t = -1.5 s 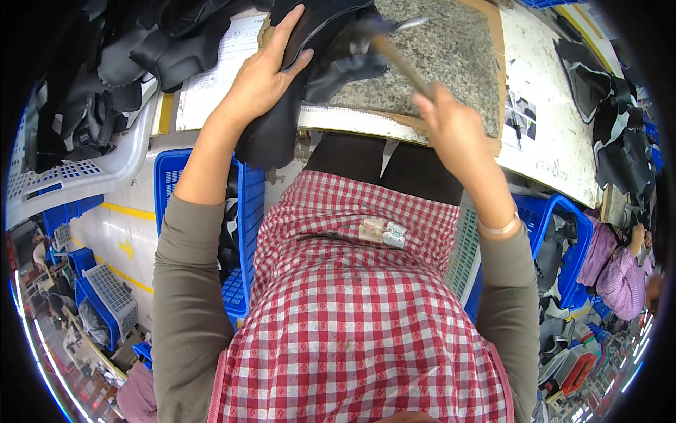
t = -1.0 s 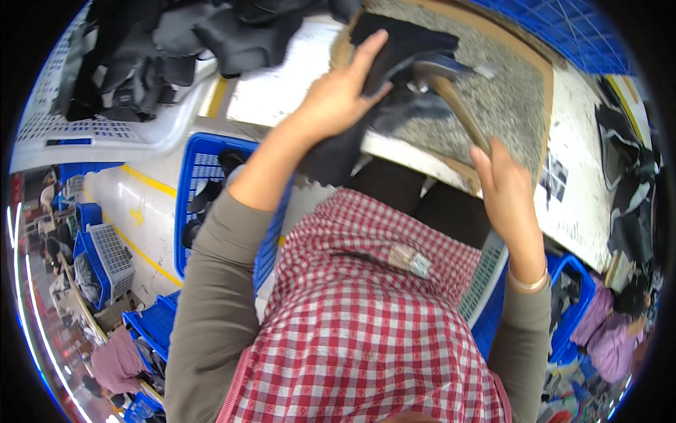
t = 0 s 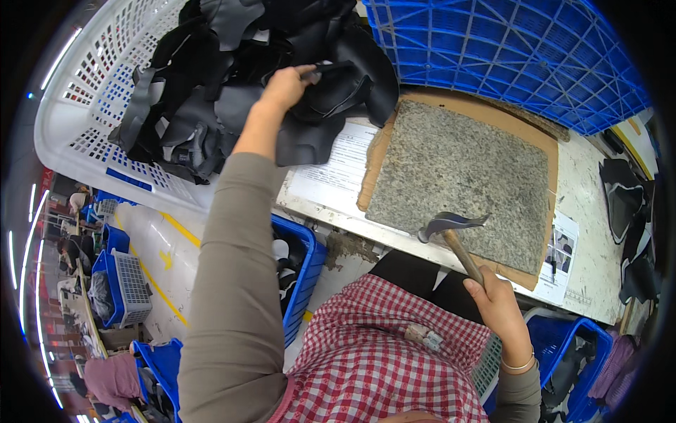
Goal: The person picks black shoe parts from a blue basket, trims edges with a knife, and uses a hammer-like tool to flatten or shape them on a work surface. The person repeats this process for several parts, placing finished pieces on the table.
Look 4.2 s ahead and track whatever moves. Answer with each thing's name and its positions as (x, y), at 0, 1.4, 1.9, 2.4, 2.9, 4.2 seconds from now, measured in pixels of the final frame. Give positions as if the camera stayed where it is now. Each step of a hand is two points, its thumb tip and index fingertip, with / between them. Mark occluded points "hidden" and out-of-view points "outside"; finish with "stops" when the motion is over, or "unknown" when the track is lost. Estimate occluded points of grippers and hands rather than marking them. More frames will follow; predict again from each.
wooden-handled hammer: (456, 245) (506, 190) (543, 226) (494, 227) (499, 216) (483, 245)
black leather shoe upper: (330, 92) (483, 167) (471, 133) (450, 188) (439, 209) hidden
left hand: (318, 77)/(314, 67) (479, 150)/(483, 129) (463, 52)/(461, 42) (445, 172)/(465, 139) (434, 198)/(450, 156) (298, 123)/(320, 100)
right hand: (467, 283)/(478, 283) (512, 223)/(519, 224) (537, 280)/(529, 281) (499, 262)/(510, 257) (506, 256)/(517, 257) (492, 280)/(500, 281)

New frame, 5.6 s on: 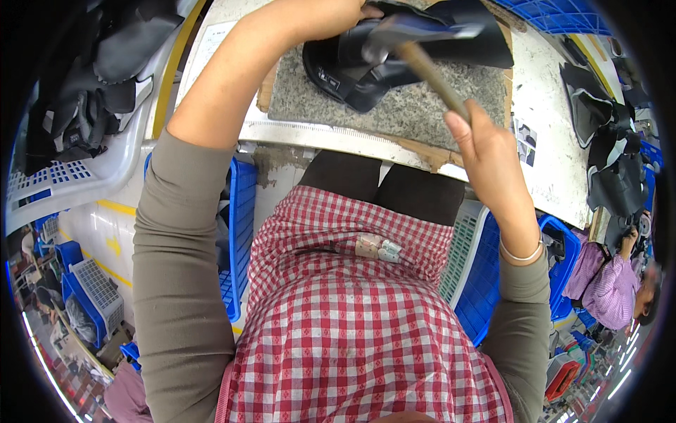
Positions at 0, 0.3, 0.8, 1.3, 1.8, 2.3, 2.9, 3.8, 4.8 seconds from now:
wooden-handled hammer: (423, 66) (414, 87) (479, 88) (457, 117) (489, 90) (465, 107) (444, 110) (397, 117) (397, 117)
black leather shoe upper: (391, 51) (393, 41) (380, 66) (458, 75) (390, 66) (387, 74) (379, 80) (300, 215) (328, 209)
left hand: (379, 13)/(408, 2) (344, 62)/(306, 27) (438, 3)/outside (452, 40)/(492, 37) (373, 77)/(371, 31) (389, 72)/(386, 24) (393, 75)/(383, 25) (290, 206)/(290, 193) (295, 209)/(291, 204)
right hand: (433, 114)/(453, 120) (427, 121)/(445, 128) (493, 149)/(498, 153) (460, 155)/(472, 151) (479, 142)/(490, 151) (478, 149)/(488, 159) (456, 156)/(467, 163) (347, 218)/(338, 198) (405, 175)/(403, 166)

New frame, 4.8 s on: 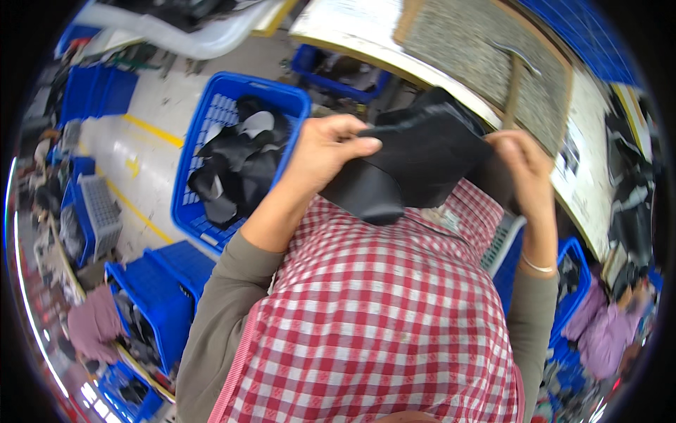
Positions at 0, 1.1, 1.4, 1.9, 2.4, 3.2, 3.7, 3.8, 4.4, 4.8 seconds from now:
wooden-handled hammer: (514, 85) (544, 91) (566, 102) (601, 144) (596, 174) stops
clear pen with black tip: (573, 167) (573, 167) (573, 167) (573, 167) (614, 184) (534, 90) (535, 91) (547, 97) (580, 175) (577, 177)
black shoe upper with white lining: hidden outside hidden outside outside (485, 22) (483, 26) (488, 21) (601, 108) (608, 120)
left hand: (375, 145)/(370, 140) outside unknown
right hand: (499, 145)/(494, 138) (545, 136)/(556, 125) (561, 145)/(573, 131) (594, 165)/(604, 163) (611, 171)/(601, 169) (502, 63)/(511, 77) (506, 67)/(516, 82) (518, 75)/(524, 88) (570, 144)/(565, 145) (564, 146)/(557, 149)

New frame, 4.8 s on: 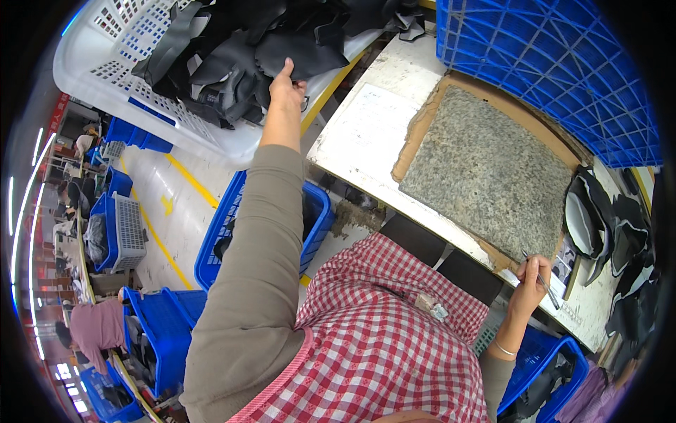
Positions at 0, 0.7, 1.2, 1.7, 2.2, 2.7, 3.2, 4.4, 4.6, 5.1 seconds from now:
clear pen with black tip: (543, 282) (533, 283) (540, 266) (543, 308) (540, 304) (537, 277) (538, 301) (527, 247) (523, 236) (522, 236)
black shoe upper with olive lining: (301, 51) (498, 162) (415, 90) (567, 138) (290, 104) (246, 258) hidden hidden hidden hidden
black shoe upper with white and olive lining: hidden hidden hidden hidden hidden hidden (261, 67) (499, 164) stops
left hand: (291, 61)/(290, 66) (462, 194)/(475, 185) (366, 77)/(359, 66) (510, 77)/(504, 61) (259, 118)/(257, 105) (229, 247)/(221, 247) (245, 52)/(231, 36) (480, 213)/(512, 175) (476, 215)/(508, 183) (478, 217)/(506, 182)
right hand: (534, 259)/(528, 261) (524, 256)/(515, 261) (534, 238)/(526, 233) (549, 286)/(536, 279) (546, 279)/(530, 273) (532, 246)/(516, 244) (537, 269)/(522, 267) (511, 226)/(514, 233) (504, 215)/(509, 224) (507, 217)/(511, 228)

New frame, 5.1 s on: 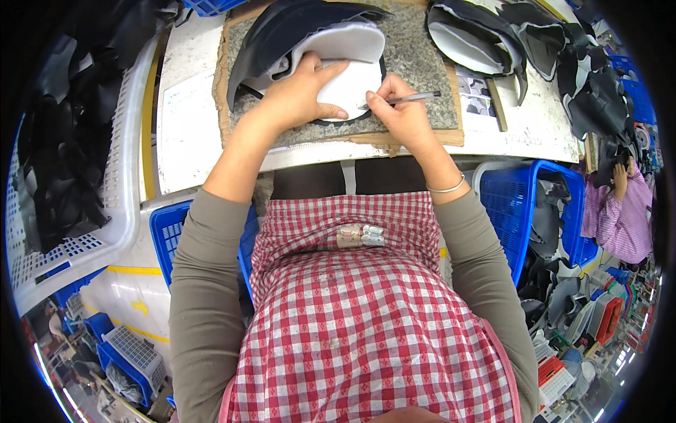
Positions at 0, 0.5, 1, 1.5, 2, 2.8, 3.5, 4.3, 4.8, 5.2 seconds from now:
clear pen with black tip: (402, 100) (471, 150) (477, 139) (458, 140) (425, 116) (400, 103) (457, 116) (458, 123) (450, 123) (420, 122)
black shoe upper with white and olive lining: (308, 56) (351, 35) (477, 49) stops
black shoe upper with white and olive lining: hidden hidden hidden hidden (317, 57) (301, 59) (347, 21) (351, 26) stops
black shoe upper with white and olive lining: hidden hidden hidden hidden hidden hidden hidden (93, 138) (259, 92) (228, 64)
left hand: (340, 116)/(345, 63) (339, 30)/(349, 4) (73, 123)/(50, 120) unknown
right hand: (369, 95)/(383, 101) (440, 131)/(447, 139) (460, 118)/(450, 122) (430, 115)/(420, 122) (405, 86)/(388, 86) (365, 97)/(382, 107) (443, 101)/(435, 101) (441, 106)/(428, 112) (430, 98)/(413, 101) (391, 107)/(380, 114)

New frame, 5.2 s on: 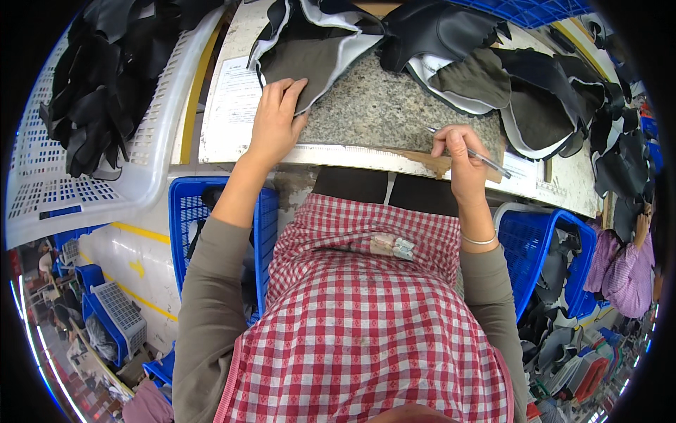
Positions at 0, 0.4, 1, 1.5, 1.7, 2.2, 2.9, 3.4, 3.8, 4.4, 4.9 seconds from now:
clear pen with black tip: (472, 153) (436, 133) (418, 133) (471, 144) (465, 136) (464, 144) (336, 74) (312, 14) (378, 101) (412, 201) (485, 267)
black shoe upper with white and olive lining: (312, 51) (350, 75) (344, 80) (367, 76) (432, 42) (437, 57) stops
black shoe upper with olive tongue: hidden hidden hidden hidden hidden (118, 9) (222, 24) (229, 49) (246, 77) (333, 140) (374, 208)
black shoe upper with white and olive lining: hidden hidden hidden hidden hidden hidden outside outside outside outside (158, 71)
left hand: (303, 109)/(303, 84) (375, 143)/(380, 100) (368, 111)/(370, 97) (411, 106)/(411, 94) (461, 122)/(473, 106) (117, 26)/(113, 36) (285, 44)/(286, 45) (194, 111)/(187, 87) (151, 87)/(150, 65) (181, 79)/(141, 60) (116, 90)/(108, 93)
right hand: (451, 133)/(437, 137) (408, 120)/(417, 121) (381, 123)/(395, 129) (438, 125)/(441, 123) (448, 122)/(436, 109) (450, 132)/(436, 125) (297, 80)/(319, 41) (277, 5)/outside (294, 114)/(321, 80) (392, 191)/(386, 182) (443, 265)/(447, 247)

